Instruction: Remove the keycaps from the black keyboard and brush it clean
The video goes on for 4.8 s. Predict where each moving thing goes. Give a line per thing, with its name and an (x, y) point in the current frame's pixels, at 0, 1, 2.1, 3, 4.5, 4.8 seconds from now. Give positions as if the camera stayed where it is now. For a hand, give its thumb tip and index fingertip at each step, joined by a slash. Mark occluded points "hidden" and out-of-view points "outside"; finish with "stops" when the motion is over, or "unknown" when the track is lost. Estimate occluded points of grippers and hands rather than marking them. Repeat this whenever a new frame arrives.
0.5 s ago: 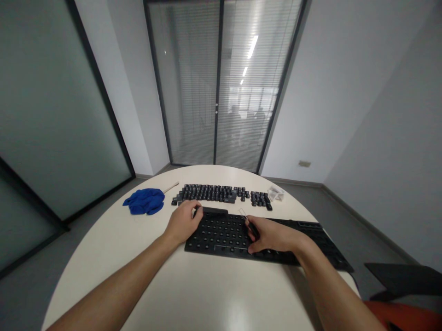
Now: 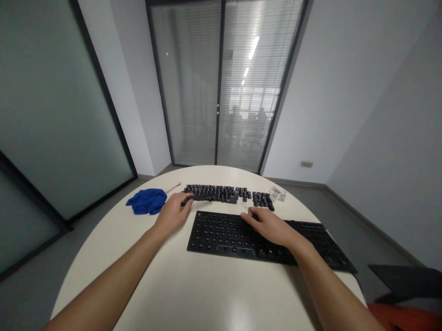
black keyboard: (267, 240) (267, 239) (257, 238) (254, 238) (237, 235) (237, 235)
wire keycap puller: (250, 216) (246, 218) (238, 218) (244, 210) (237, 228) (239, 227)
left hand: (192, 200)/(194, 196) (197, 205)/(198, 201) (194, 204)/(196, 202) (214, 237)/(221, 219) (219, 255)/(229, 226) (218, 256)/(228, 223)
right hand: (242, 218)/(252, 225) (239, 230)/(246, 226) (231, 228)/(238, 226) (239, 207)/(238, 219) (227, 223)/(239, 231) (227, 221)/(240, 229)

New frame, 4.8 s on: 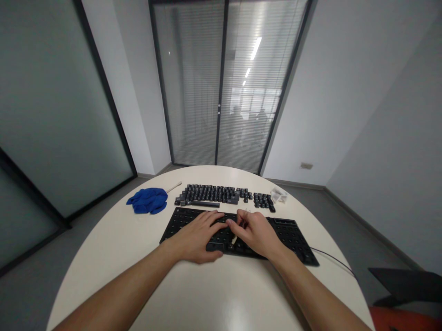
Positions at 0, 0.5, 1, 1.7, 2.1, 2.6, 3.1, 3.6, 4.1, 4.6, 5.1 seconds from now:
wire keycap puller: (240, 228) (238, 226) (231, 225) (231, 225) (244, 211) (240, 217) (236, 221) (235, 224) (240, 222) (242, 223) (244, 225)
left hand: (218, 256)/(229, 224) (221, 250)/(231, 225) (227, 226)/(235, 213) (210, 204)/(209, 209) (216, 215)/(221, 216) (220, 251)/(230, 230) stops
right hand: (228, 222)/(241, 230) (232, 212)/(236, 225) (220, 232)/(222, 237) (229, 230)/(219, 217) (244, 208)/(240, 214) (235, 218)/(235, 226) (232, 225)/(231, 229) (232, 230)/(231, 232) (233, 226)/(233, 232) (237, 229)/(239, 235) (236, 232)/(236, 238)

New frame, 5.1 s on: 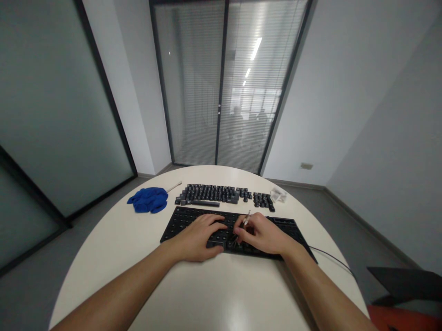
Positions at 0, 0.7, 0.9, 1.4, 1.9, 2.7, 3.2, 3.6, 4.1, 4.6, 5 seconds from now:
wire keycap puller: (244, 224) (238, 227) (234, 233) (233, 232) (235, 228) (237, 223) (239, 223) (241, 219) stops
small black keycap: (231, 246) (231, 246) (231, 246) (231, 246) (231, 246) (231, 246) (233, 240) (231, 233) (230, 224) (225, 216) (224, 217)
left hand: (220, 250)/(230, 229) (221, 251)/(230, 230) (220, 250)/(230, 231) (221, 250)/(230, 232) (224, 252)/(233, 233) (233, 250)/(235, 242) (233, 243)/(236, 238) (230, 238)/(232, 232) (227, 227)/(230, 222) (225, 217)/(224, 214) (226, 222)/(226, 214)
right hand: (235, 230)/(236, 236) (231, 237)/(231, 241) (231, 240)/(231, 246) (224, 238)/(229, 244) (228, 234)/(230, 240) (232, 216)/(231, 227) (235, 211)/(233, 221) (232, 213)/(233, 220) (234, 216)/(234, 220) (230, 223)/(230, 219) (232, 218)/(229, 216)

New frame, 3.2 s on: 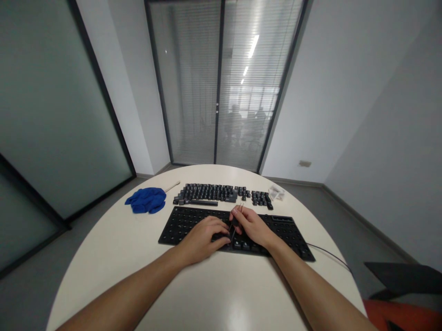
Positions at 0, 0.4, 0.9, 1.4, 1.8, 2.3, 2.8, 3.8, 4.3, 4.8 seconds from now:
wire keycap puller: (237, 222) (238, 218) (239, 217) (238, 218) (237, 215) (237, 215) (244, 210) stops
small black keycap: (231, 239) (229, 231) (228, 223) (223, 215) (222, 216) (217, 217) (219, 220) (222, 204) stops
left hand: (231, 241)/(233, 237) (228, 237)/(229, 231) (225, 226)/(227, 221) (222, 216)/(222, 213) (223, 221)/(224, 213) (219, 215)/(219, 210) (221, 224)/(221, 219) (223, 206)/(225, 203) (221, 205)/(223, 202) (231, 223)/(230, 208)
right hand: (232, 210)/(231, 220) (230, 212)/(231, 219) (231, 215)/(231, 219) (228, 222)/(227, 218) (229, 217)/(226, 215) (231, 212)/(230, 215) (241, 201)/(242, 211) stops

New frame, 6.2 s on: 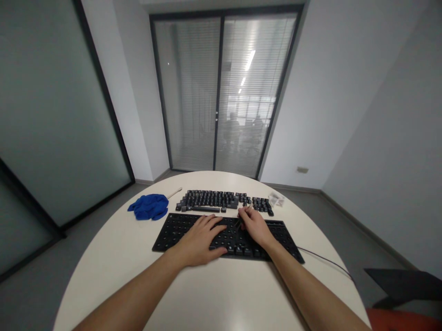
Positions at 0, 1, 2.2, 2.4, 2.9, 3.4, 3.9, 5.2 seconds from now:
wire keycap puller: (242, 218) (242, 232) (244, 230) (243, 230) (235, 234) (242, 230) (241, 227) (239, 224)
small black keycap: (231, 249) (231, 249) (231, 249) (231, 249) (232, 248) (232, 246) (233, 245) (223, 224)
left hand: (225, 252)/(228, 228) (225, 256)/(230, 227) (225, 256)/(229, 227) (225, 256)/(229, 227) (224, 258)/(231, 227) (228, 257)/(235, 237) (230, 253)/(233, 241) (223, 224)/(224, 222)
right hand: (239, 207)/(240, 219) (234, 225)/(241, 231) (227, 233)/(238, 237) (226, 233)/(237, 237) (220, 239)/(231, 242) (230, 226)/(239, 235) (234, 218)/(235, 230) (231, 227)/(226, 223)

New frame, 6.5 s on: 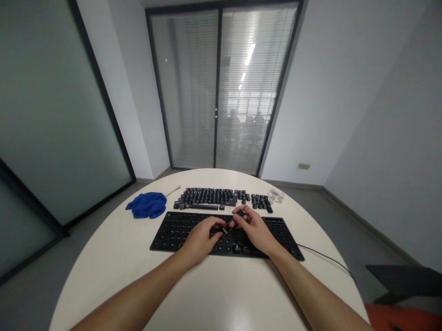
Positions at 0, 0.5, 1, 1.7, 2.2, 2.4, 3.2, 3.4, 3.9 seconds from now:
wire keycap puller: (238, 217) (240, 218) (242, 218) (256, 215) (255, 216) (254, 217) (257, 214) (255, 215) (250, 223)
small black keycap: (224, 230) (219, 228) (220, 228) (223, 227) (231, 207) stops
left hand: (220, 233)/(226, 225) (221, 231)/(224, 228) (222, 232)/(227, 227) (221, 230)/(227, 222) (227, 211)/(234, 204) (228, 209)/(234, 202) (224, 212)/(231, 204) (231, 224)/(234, 216) (234, 256)/(241, 237)
right hand: (233, 214)/(233, 214) (236, 211)/(235, 219) (236, 211)/(235, 219) (256, 200)/(249, 210) (254, 201)/(247, 212) (252, 202)/(247, 214) (255, 200)/(253, 211) (254, 201)/(252, 212) (244, 211)/(250, 225)

